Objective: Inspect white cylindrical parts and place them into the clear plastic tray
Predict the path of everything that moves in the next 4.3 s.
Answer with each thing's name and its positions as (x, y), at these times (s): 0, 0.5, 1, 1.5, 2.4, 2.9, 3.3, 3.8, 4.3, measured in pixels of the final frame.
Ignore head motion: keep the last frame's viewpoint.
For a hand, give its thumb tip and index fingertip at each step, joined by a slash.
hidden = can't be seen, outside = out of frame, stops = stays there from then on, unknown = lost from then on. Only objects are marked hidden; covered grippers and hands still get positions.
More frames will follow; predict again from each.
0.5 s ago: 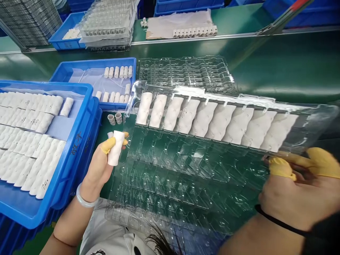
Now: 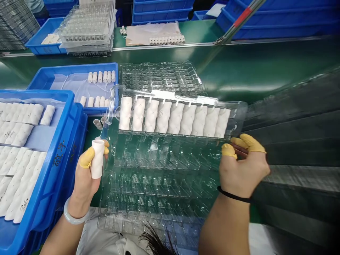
clear plastic tray with a row of white parts: (167, 170) (166, 173) (159, 180) (162, 181) (166, 182) (164, 177) (168, 174) (157, 175) (153, 165)
white cylindrical part: (97, 158) (100, 168) (101, 183) (104, 174) (108, 160) (100, 156) (95, 163) (101, 152) (98, 146)
white cylindrical part: (139, 115) (142, 115) (144, 120) (144, 124) (122, 164) (112, 160) (111, 163) (114, 152) (109, 144)
left hand: (95, 145)/(104, 149) (95, 157)/(106, 159) (94, 176)/(105, 183) unknown
right hand: (221, 145)/(237, 134) (143, 117)/(147, 120) (146, 119)/(151, 129) (145, 123)/(153, 134) (123, 162)/(125, 164) (115, 161)/(112, 159) (114, 169)/(113, 163) (161, 152)/(164, 149) (165, 157)/(155, 154)

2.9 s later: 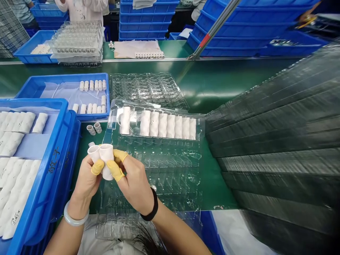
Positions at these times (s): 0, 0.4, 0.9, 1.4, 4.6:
clear plastic tray with a row of white parts: (153, 172) (156, 169) (148, 173) (144, 165) hidden
white cylindrical part: (96, 158) (91, 165) (97, 155) (93, 150) hidden
white cylindrical part: (107, 161) (107, 164) (109, 154) (103, 147) hidden
left hand: (102, 161)/(106, 148) (107, 169)/(107, 152) (105, 151)/(101, 166) (97, 142)/(99, 140) unknown
right hand: (110, 162)/(108, 160) (110, 169)/(108, 164) (151, 153)/(153, 150) (155, 156)/(146, 155) unknown

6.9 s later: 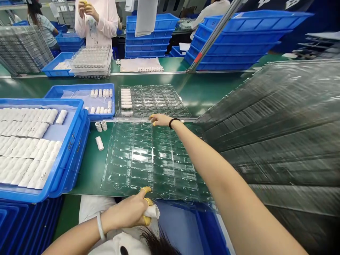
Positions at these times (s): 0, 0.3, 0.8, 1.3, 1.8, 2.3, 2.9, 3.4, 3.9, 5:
clear plastic tray: (154, 161) (153, 157) (155, 154) stops
white cylindrical part: (151, 212) (135, 191) (103, 153) (101, 156) (104, 153) (106, 156) (108, 151) (107, 151) (105, 150) (103, 150)
white cylindrical part: (155, 210) (142, 190) (112, 154) (111, 159) (114, 156) (119, 157) (122, 152) (126, 154) (123, 152) (122, 152)
left hand: (146, 222)/(150, 215) (143, 197)/(142, 194) (110, 151)/(111, 149) (102, 152)/(106, 147) (106, 156)/(106, 147) (107, 153)/(106, 148) (105, 144)/(109, 147) (103, 144)/(108, 145) (103, 140)/(112, 143) (102, 141)/(112, 143)
right hand: (150, 124)/(148, 122) (137, 125)/(138, 121) (108, 159)/(110, 148) (111, 154)/(108, 156) (110, 159)/(110, 153) (116, 151)/(116, 152) (121, 143)/(120, 150) (124, 144)/(120, 149) (125, 141)/(117, 147) (124, 141)/(116, 148)

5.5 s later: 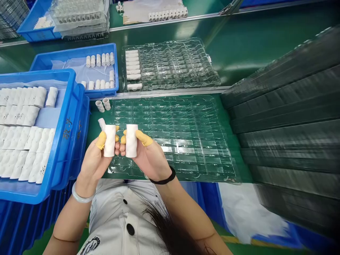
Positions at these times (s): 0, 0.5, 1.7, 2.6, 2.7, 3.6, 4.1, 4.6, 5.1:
white cylindrical part: (109, 140) (110, 140) (111, 140) (118, 120) (123, 117) stops
white cylindrical part: (131, 140) (131, 140) (129, 141) (137, 108) (132, 104) (122, 105) (121, 109) stops
white cylindrical part: (52, 97) (52, 97) (52, 97) (52, 97) (52, 97) (52, 97) (52, 97) (58, 96) (87, 131)
white cylindrical part: hidden hidden hidden (40, 98) (40, 98) (40, 98) (40, 98) (47, 96) (84, 116)
left hand: (107, 128)/(120, 133) (105, 127)/(118, 134) (105, 125)/(120, 129) (118, 124)/(119, 115) (119, 120)/(124, 113) (121, 155)/(126, 142) (12, 131)/(26, 120) (64, 103)/(50, 97) (88, 136)/(81, 110)
right hand: (134, 127)/(125, 135) (135, 126)/(121, 130) (133, 131)/(127, 136) (134, 111)/(132, 106) (131, 108)/(128, 102) (125, 115)/(123, 113) (123, 118)/(123, 108) (126, 120)/(124, 116) (109, 135)/(99, 132)

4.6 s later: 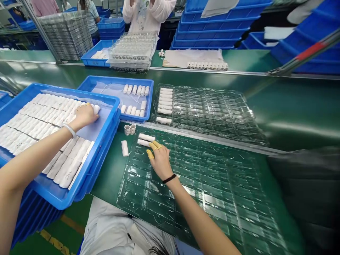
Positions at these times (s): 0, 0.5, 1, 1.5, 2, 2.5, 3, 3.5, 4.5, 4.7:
white cylindrical part: (96, 110) (123, 157) (148, 185) (154, 186) (160, 183) (157, 186) (158, 193) (157, 174) (158, 176) (160, 178)
white cylindrical part: (88, 108) (125, 144) (138, 170) (137, 171) (143, 179) (140, 180) (139, 187) (138, 168) (139, 169) (140, 170)
left hand: (98, 117)/(89, 109) (122, 162)/(122, 136) (148, 184)/(137, 154) (137, 168)/(141, 164) (146, 184)/(145, 171) (137, 183)/(146, 170) (141, 179)/(142, 172) (128, 164)/(140, 159) stops
right hand: (148, 150)/(147, 144) (145, 171)/(133, 161) (160, 188)/(146, 172) (164, 189)/(152, 173) (151, 185)/(150, 172) (147, 186)/(152, 174) (164, 183)/(151, 177) (159, 168)/(154, 170) (160, 165)/(156, 171) (163, 162)/(158, 170)

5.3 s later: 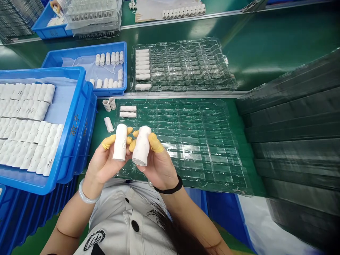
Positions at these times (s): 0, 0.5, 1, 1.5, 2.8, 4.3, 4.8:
white cylindrical part: (142, 146) (146, 149) (142, 146) (141, 143) (140, 142) (139, 141) (137, 124)
left hand: (117, 134)/(130, 126) (118, 134)/(129, 128) (113, 129)/(127, 130) (117, 130)/(126, 136) (113, 127)/(124, 136) (115, 128)/(127, 132) (125, 142)/(124, 135)
right hand: (150, 131)/(133, 138) (148, 133)/(134, 140) (144, 128)/(132, 135) (146, 128)/(131, 131) (141, 136)/(136, 134) (137, 140)/(135, 132) (136, 128)/(133, 120)

